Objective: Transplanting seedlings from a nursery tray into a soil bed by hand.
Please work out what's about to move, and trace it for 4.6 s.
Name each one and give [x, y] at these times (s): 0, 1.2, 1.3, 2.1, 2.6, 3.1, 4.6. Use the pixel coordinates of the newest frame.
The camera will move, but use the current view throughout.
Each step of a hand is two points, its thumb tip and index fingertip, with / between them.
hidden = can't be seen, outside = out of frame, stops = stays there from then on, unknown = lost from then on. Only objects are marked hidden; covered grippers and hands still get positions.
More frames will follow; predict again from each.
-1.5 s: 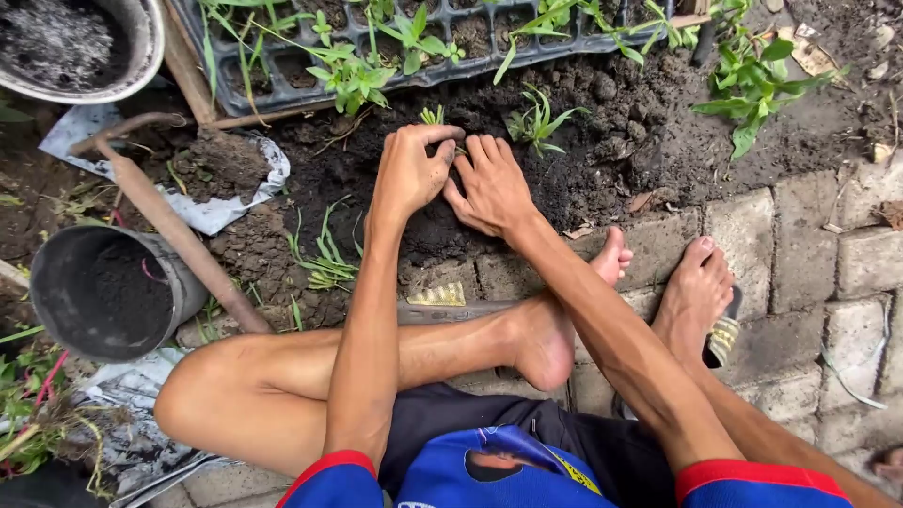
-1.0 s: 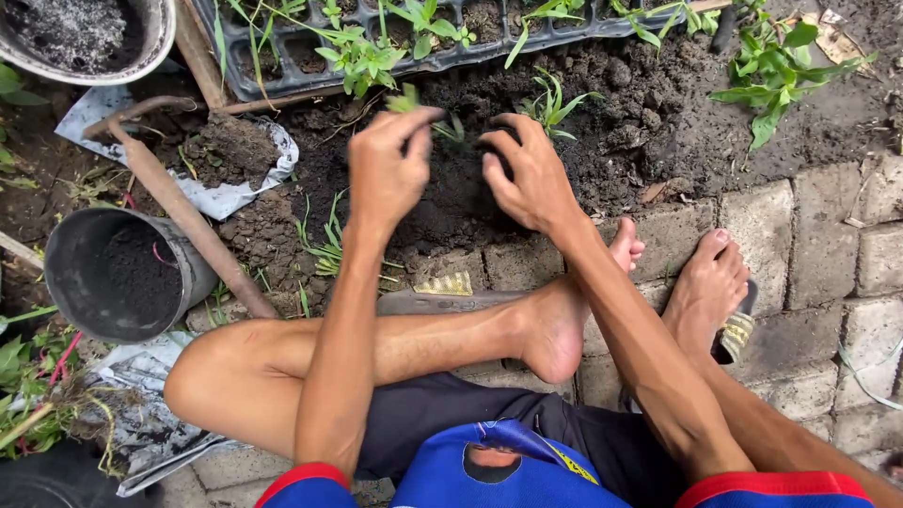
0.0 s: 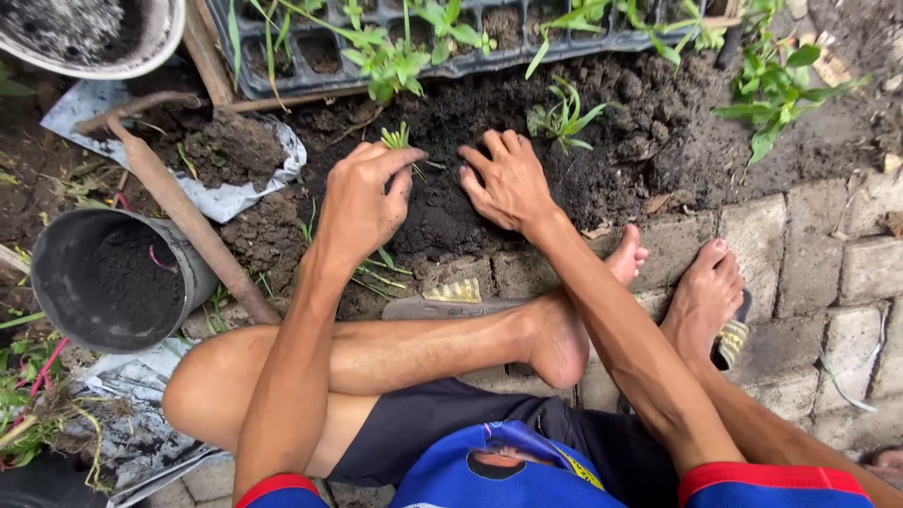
thin-stemmed seedling with yellow-green tuft: [402, 144] [388, 144] [390, 141] [401, 152] [411, 137] [413, 212] [448, 185]
left hand: [400, 170]/[421, 160] [390, 169]/[410, 159] [391, 166]/[411, 157] [421, 161]/[426, 137] [426, 146]/[432, 123] [437, 219]/[439, 191] [476, 197]/[474, 170]
right hand: [462, 171]/[464, 153] [456, 184]/[467, 180] [453, 185]/[460, 178] [456, 184]/[474, 180] [454, 201]/[459, 175] [445, 200]/[453, 175] [465, 192]/[462, 179]

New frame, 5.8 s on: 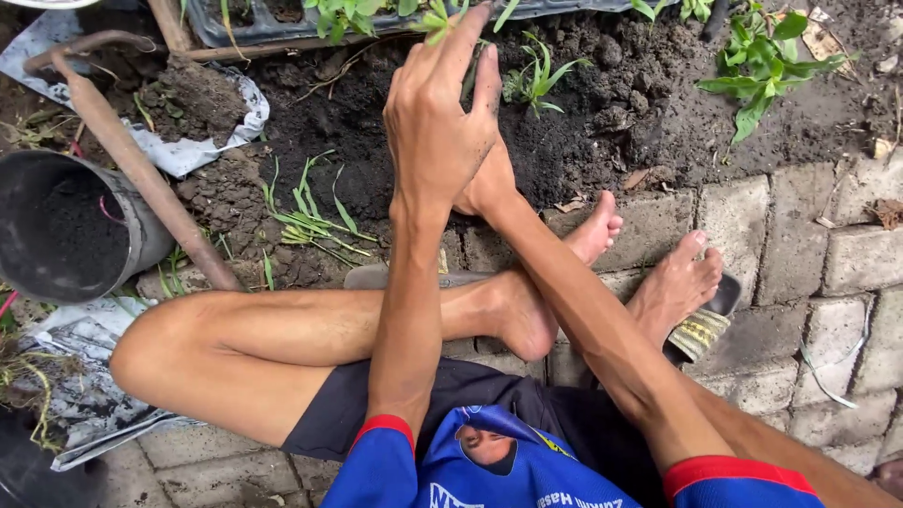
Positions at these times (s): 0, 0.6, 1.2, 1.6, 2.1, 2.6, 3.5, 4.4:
thin-stemmed seedling with yellow-green tuft: [451, 32] [425, 9] [408, 77] [420, 69] [423, 63] [414, 65] [419, 68] [430, 65]
left hand: [490, 58]/[483, 6] [470, 28]/outside [442, 96]/[432, 59] [435, 101]/[440, 59] [451, 87]/[449, 63] [443, 98]/[448, 78] [445, 107]/[455, 89] [458, 103]/[464, 83]
right hand: [428, 166]/[442, 140] [423, 173]/[441, 142] [435, 165]/[453, 146] [428, 163]/[452, 144] [440, 145]/[456, 124] [443, 148]/[449, 124] [440, 162]/[450, 116] [482, 242]/[496, 192]

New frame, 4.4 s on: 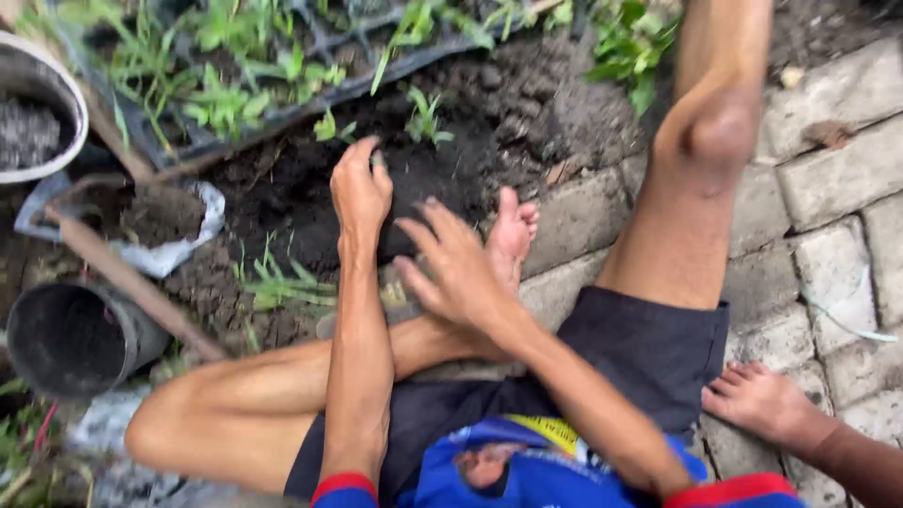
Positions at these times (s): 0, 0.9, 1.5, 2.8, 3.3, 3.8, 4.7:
thin-stemmed seedling with yellow-green tuft: [344, 135] [319, 121] [339, 116] [344, 122] [351, 113] [343, 122] [341, 141]
bushy seedling with long narrow leaves: [425, 120] [425, 120] [425, 120] [425, 120] [425, 120] [425, 120] [407, 110]
left hand: [377, 157]/[378, 140] [357, 149]/[361, 140] [368, 151]/[373, 143] [375, 149]/[376, 142] [381, 161]/[383, 144] [367, 162]/[363, 136] [417, 137]/[407, 135]
right hand: [399, 264]/[402, 219] [364, 190]/[377, 163] [364, 202]/[381, 188] [364, 202]/[379, 176] [362, 205]/[379, 173] [391, 208]/[388, 175] [436, 164]/[423, 120]

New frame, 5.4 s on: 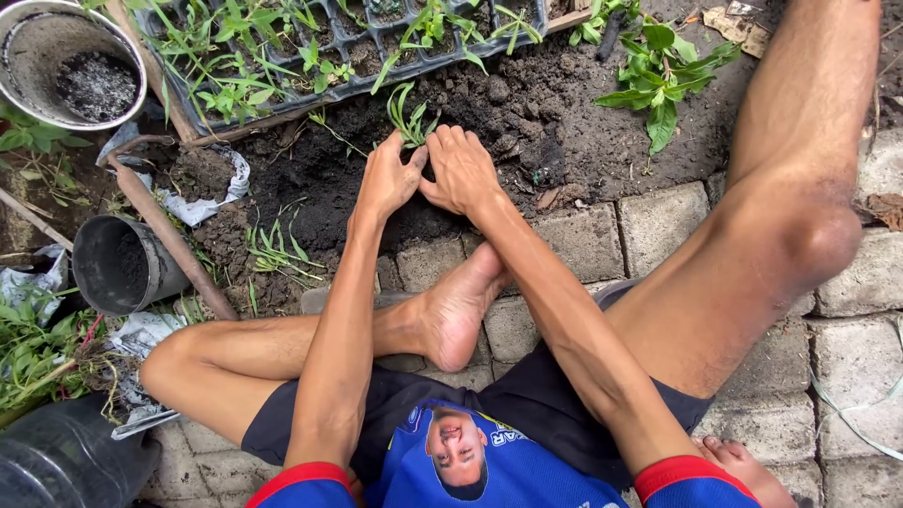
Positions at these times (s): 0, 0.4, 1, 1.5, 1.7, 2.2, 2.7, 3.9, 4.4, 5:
bushy seedling with long narrow leaves: [409, 119] [399, 131] [396, 136] [401, 130] [405, 130] [378, 137] [399, 104] [431, 97] [423, 99] [423, 102]
left hand: [423, 151]/[424, 142] [422, 158]/[415, 155] [428, 157]/[419, 147] [436, 157]/[427, 142] [435, 162]/[426, 143] [403, 148]/[399, 145] [418, 139]/[417, 134] [406, 150]/[417, 130] [410, 161]/[429, 144] [399, 159]/[416, 145]
right hand: [422, 173]/[438, 150] [418, 183]/[419, 136] [414, 181]/[420, 132] [429, 166]/[434, 152] [433, 173]/[437, 153] [412, 170]/[422, 139] [412, 181]/[431, 159] stops

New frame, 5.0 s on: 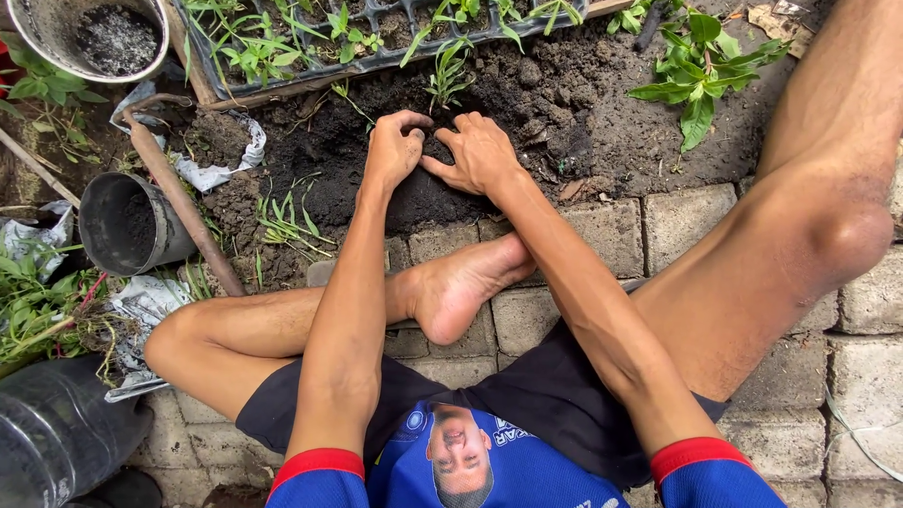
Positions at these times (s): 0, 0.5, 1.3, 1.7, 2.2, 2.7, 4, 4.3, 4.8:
thin-stemmed seedling with yellow-green tuft: [354, 104] [354, 104] [351, 168] [360, 165] stops
bushy seedling with long narrow leaves: [446, 79] [457, 75] [470, 79] [470, 79] [460, 85] [479, 92] [494, 107] [432, 96] [435, 95]
left hand: [418, 135]/[435, 123] [444, 113]/[447, 103] [428, 152]/[429, 145] [424, 131]/[428, 116] [441, 133]/[448, 116] [436, 134]/[448, 116] [456, 110]/[452, 125] [456, 124]/[453, 125] [453, 124]/[448, 126]
right hand: [425, 158]/[444, 140] [427, 160]/[454, 143] [426, 177]/[444, 147] [435, 160]/[455, 140] [439, 156]/[454, 138] [443, 166]/[458, 150] [436, 170]/[462, 141] [430, 174]/[460, 141] [437, 171]/[462, 143]

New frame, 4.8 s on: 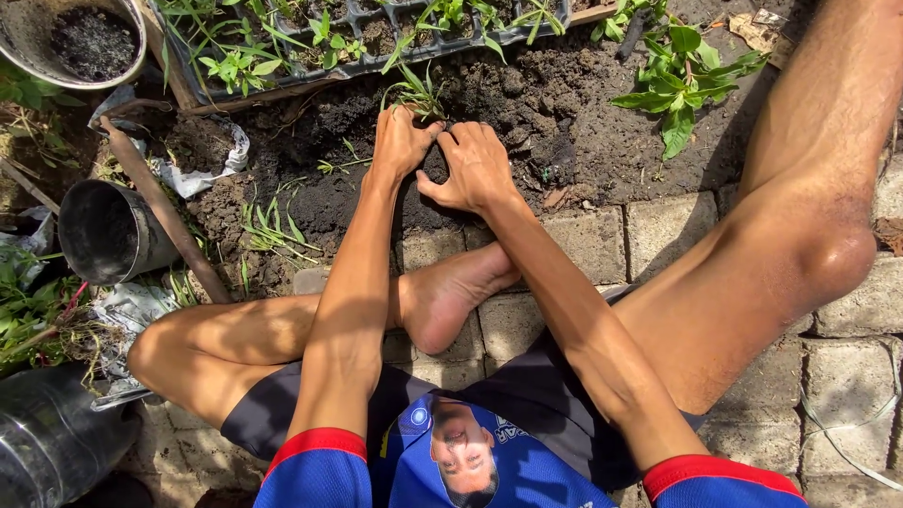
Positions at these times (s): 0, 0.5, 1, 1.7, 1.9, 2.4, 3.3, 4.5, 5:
thin-stemmed seedling with yellow-green tuft: [340, 165] [340, 165] [340, 165] [340, 165] [340, 165] [340, 165] [340, 165] [382, 160] [383, 159]
bushy seedling with long narrow leaves: [416, 96] [418, 99] [417, 116] [421, 118] [418, 121] [423, 116] [427, 101] [418, 99] [418, 99]
left hand: [435, 126]/[431, 127] [432, 132]/[425, 131] [416, 143]/[418, 132] [420, 138]/[433, 129] [436, 154]/[417, 132] [427, 137]/[436, 129] [426, 131]/[425, 110] [370, 168]/[377, 162] [364, 163]/[365, 160]
right hand: [419, 175]/[445, 145] [414, 175]/[447, 130] [441, 142]/[458, 114] [445, 136]/[447, 105] [440, 164]/[450, 104] [430, 160]/[449, 95] [449, 134]/[453, 99] [380, 205]/[389, 147] [389, 178]/[395, 140]

